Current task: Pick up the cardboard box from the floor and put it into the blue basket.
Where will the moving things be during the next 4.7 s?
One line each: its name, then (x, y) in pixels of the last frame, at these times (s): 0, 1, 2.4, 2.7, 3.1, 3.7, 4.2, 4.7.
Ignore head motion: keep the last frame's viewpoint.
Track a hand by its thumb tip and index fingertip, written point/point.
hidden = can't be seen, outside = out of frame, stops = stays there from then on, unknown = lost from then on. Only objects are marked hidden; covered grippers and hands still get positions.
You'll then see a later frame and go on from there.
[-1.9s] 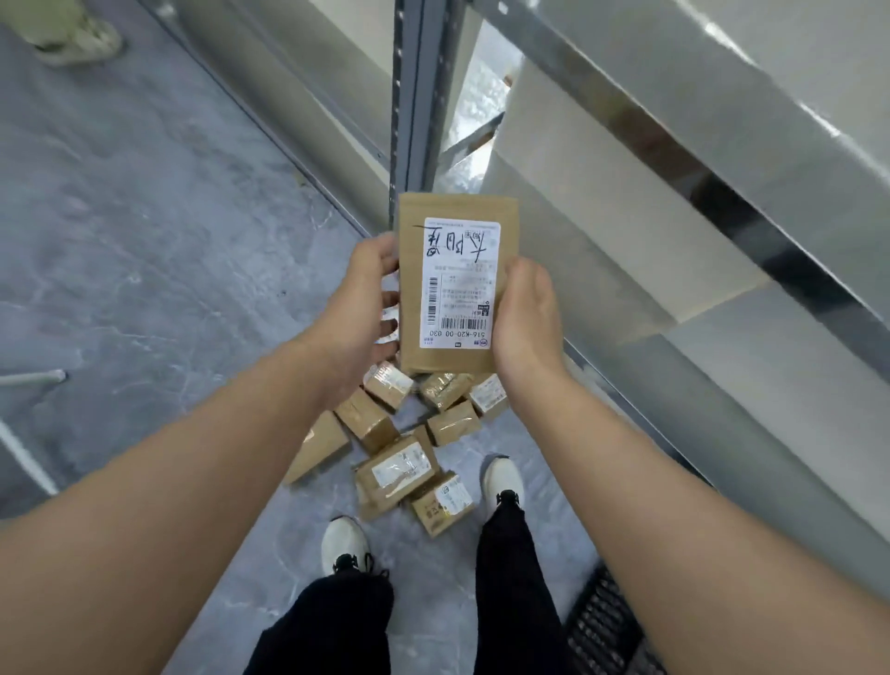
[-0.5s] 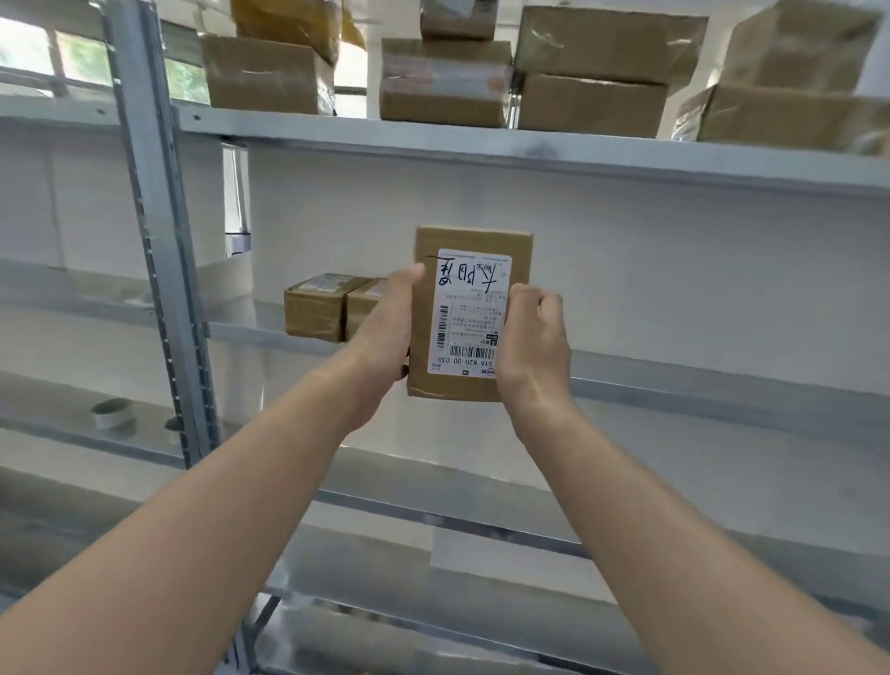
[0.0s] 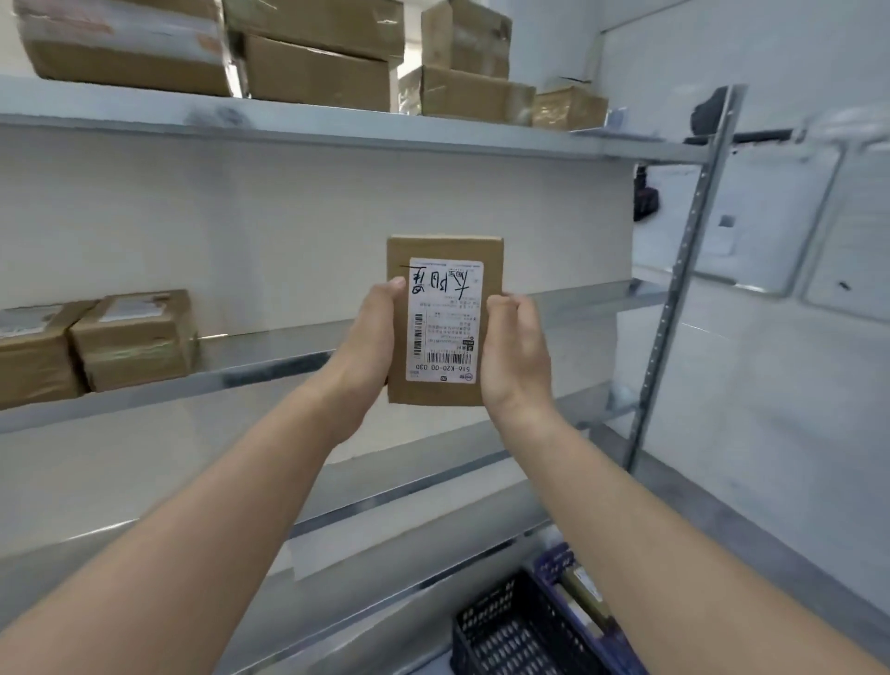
cardboard box with handwritten white label: (444, 320) outside (783, 372) (748, 393) (697, 447) (665, 522) (655, 576) (649, 611)
left hand: (389, 277)/(440, 304) outside (709, 377)/(709, 385) (683, 406)/(691, 410) (655, 453)/(667, 455) (634, 528)/(645, 528) (627, 585)/(637, 583) (623, 620)/(636, 614)
right hand: (501, 297)/(486, 299) outside (733, 390)/(728, 397) (710, 412)/(708, 422) (689, 459)/(688, 469) (659, 522)/(659, 541) (649, 572)/(646, 583) (642, 607)/(641, 617)

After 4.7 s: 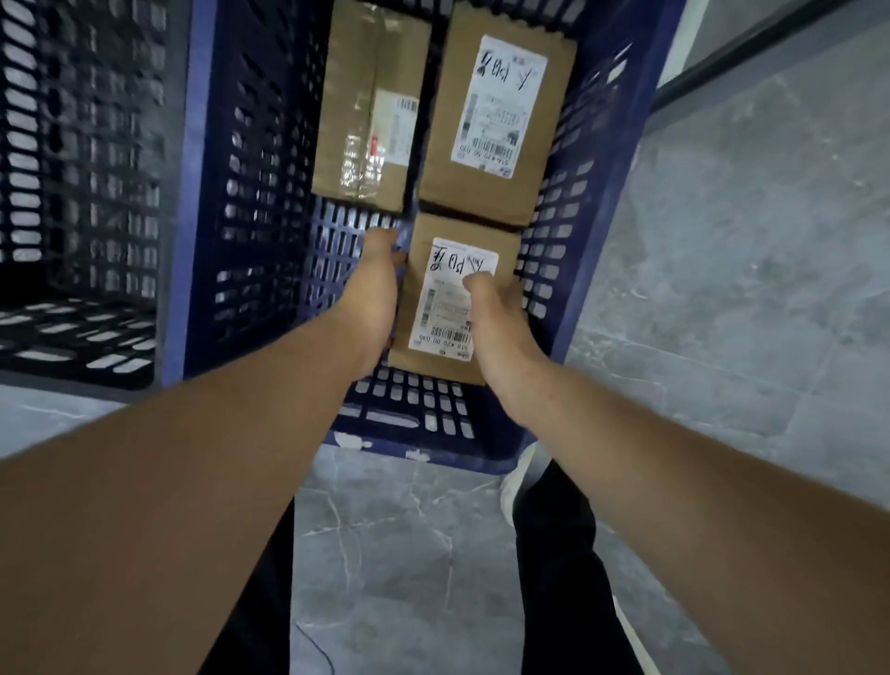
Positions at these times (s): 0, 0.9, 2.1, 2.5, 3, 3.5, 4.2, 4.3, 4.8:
cardboard box with handwritten white label: (453, 298) (431, 304) (392, 551) (392, 551) hidden hidden hidden hidden hidden
left hand: (392, 234)/(436, 263) (412, 225)/(435, 264) unknown
right hand: (461, 270)/(489, 267) (447, 247)/(449, 268) unknown

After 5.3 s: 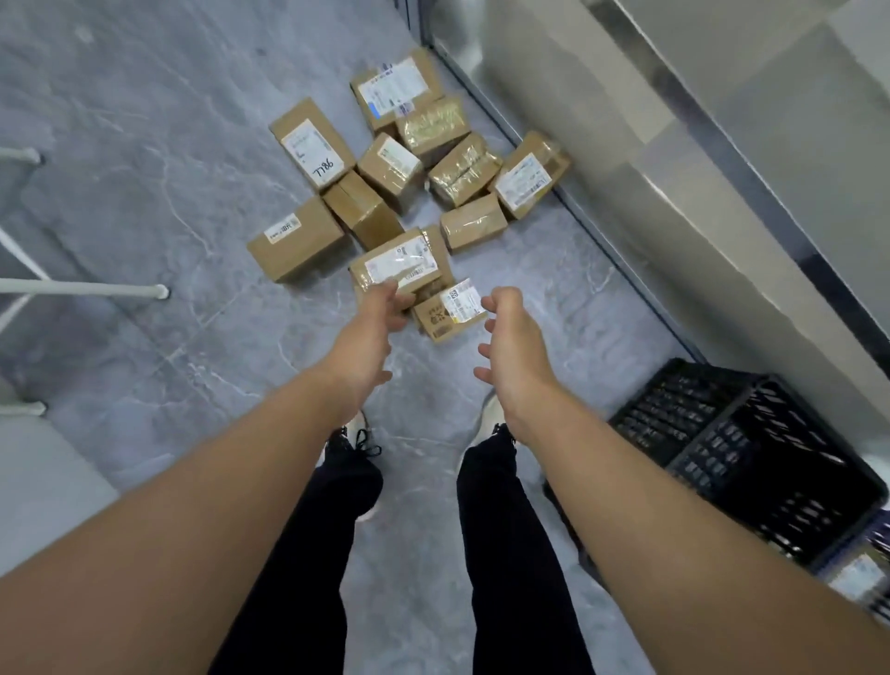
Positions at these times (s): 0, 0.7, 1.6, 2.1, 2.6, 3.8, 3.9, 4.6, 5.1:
small printed cardboard box with 69 label: (451, 309) (459, 310) (487, 272) (583, 49) hidden hidden hidden hidden hidden
left hand: (386, 277)/(417, 297) (452, 262)/(462, 279) (480, 213)/(500, 241) outside unknown
right hand: (500, 300)/(473, 315) (472, 320)/(458, 316) (539, 260)/(508, 260) (768, 8)/outside unknown

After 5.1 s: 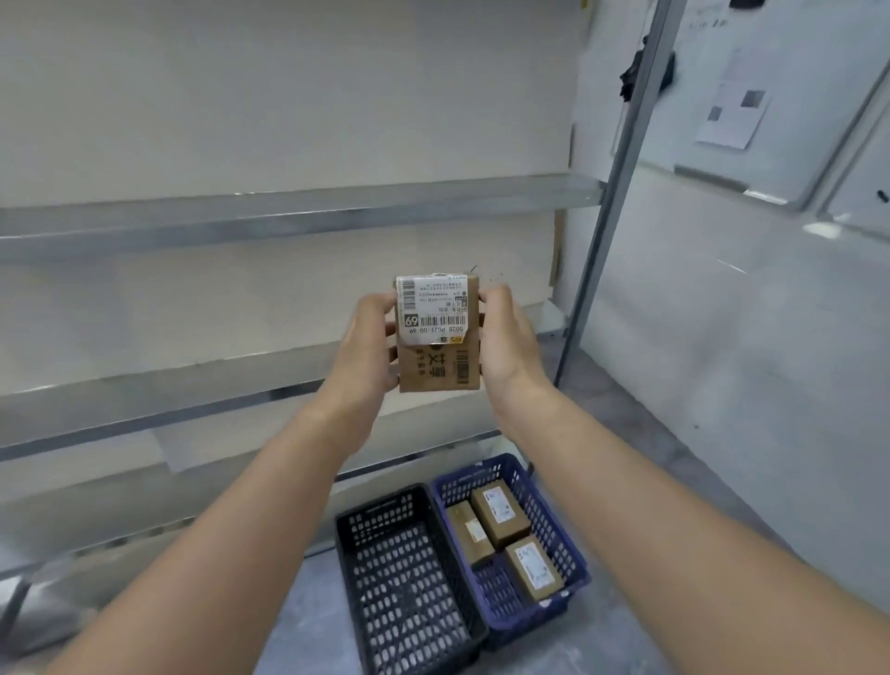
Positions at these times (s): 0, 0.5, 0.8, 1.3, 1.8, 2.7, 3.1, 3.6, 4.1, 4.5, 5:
small printed cardboard box with 69 label: (438, 333) (499, 370) (502, 370) (517, 395) (526, 479) (503, 579) (500, 591) (502, 566) (499, 574) stops
left hand: (390, 291)/(430, 301) (461, 330)/(481, 343) (468, 339)/(489, 350) (493, 372)/(514, 374) (500, 461)/(511, 467) (486, 554)/(496, 558) (481, 568)/(495, 570) (487, 537)/(501, 539) (472, 471)/(484, 473) (461, 393)/(458, 404) (481, 271)/(469, 281)
right hand: (495, 284)/(452, 300) (533, 339)/(505, 352) (533, 345)/(510, 359) (537, 373)/(519, 390) (540, 451)/(527, 469) (515, 562)/(505, 576) (509, 571)/(503, 589) (501, 537)/(492, 555) (486, 479)/(477, 486) (487, 394)/(478, 401) (514, 264)/(482, 277)

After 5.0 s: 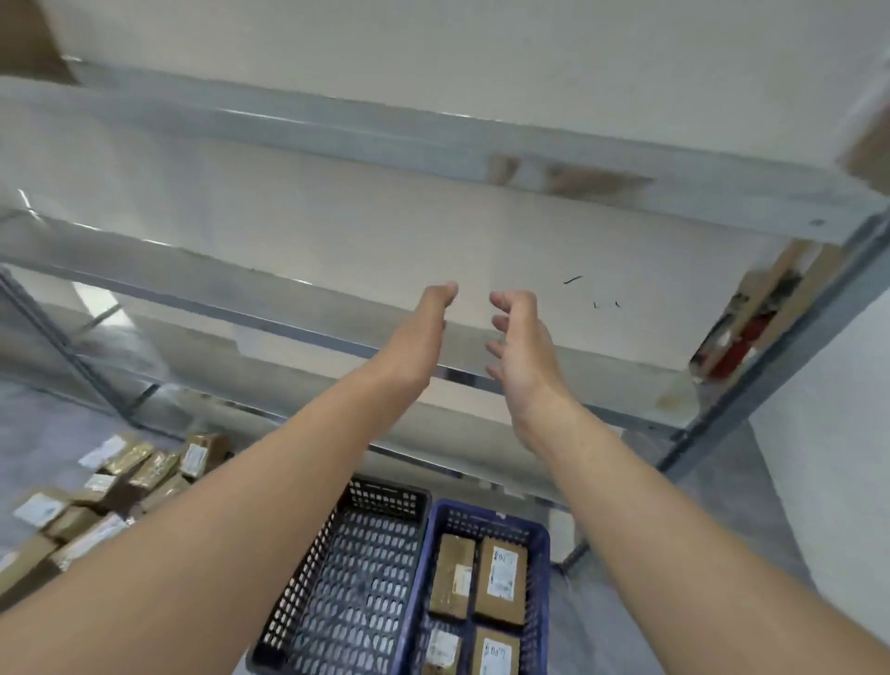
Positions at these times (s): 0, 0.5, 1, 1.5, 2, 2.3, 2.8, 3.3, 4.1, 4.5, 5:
cardboard box with torn white label: (92, 541) (92, 541) (92, 541) (92, 541) (92, 541) (92, 541) (92, 541) (92, 541) (92, 541) (102, 543) (83, 511)
left hand: (449, 283)/(456, 291) (286, 65)/(315, 117) outside unknown
right hand: (512, 292)/(487, 293) (444, 64)/(380, 121) outside outside outside outside outside outside (86, 526)/(68, 528) (103, 538)/(94, 542) (86, 500)/(78, 511)

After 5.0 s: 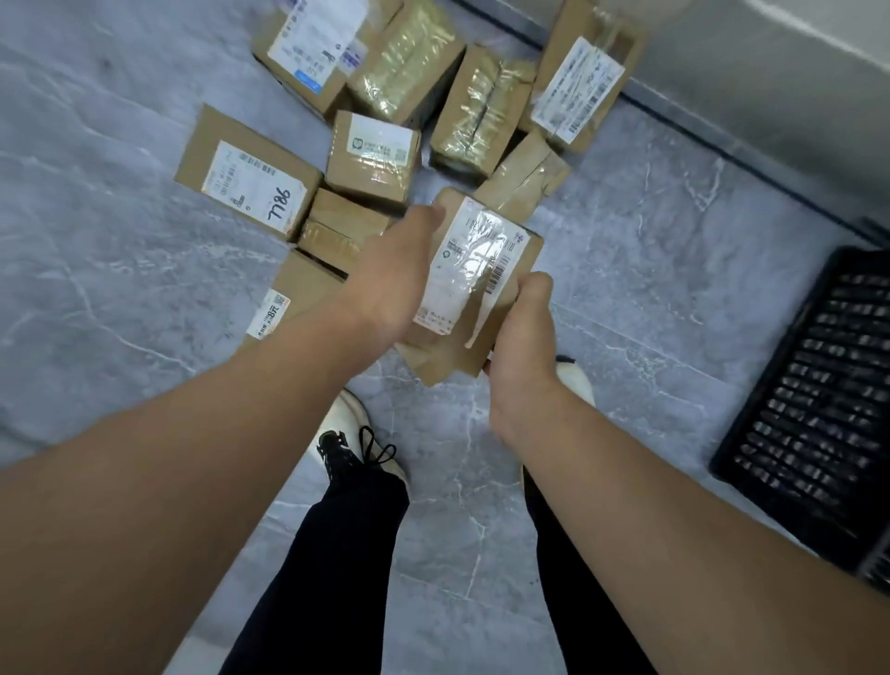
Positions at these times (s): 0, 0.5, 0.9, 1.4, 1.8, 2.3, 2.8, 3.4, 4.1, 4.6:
cardboard box with torn white label: (469, 278) (666, 8) hidden hidden hidden hidden hidden hidden hidden hidden
right hand: (517, 279)/(478, 290) outside/(785, 39) unknown

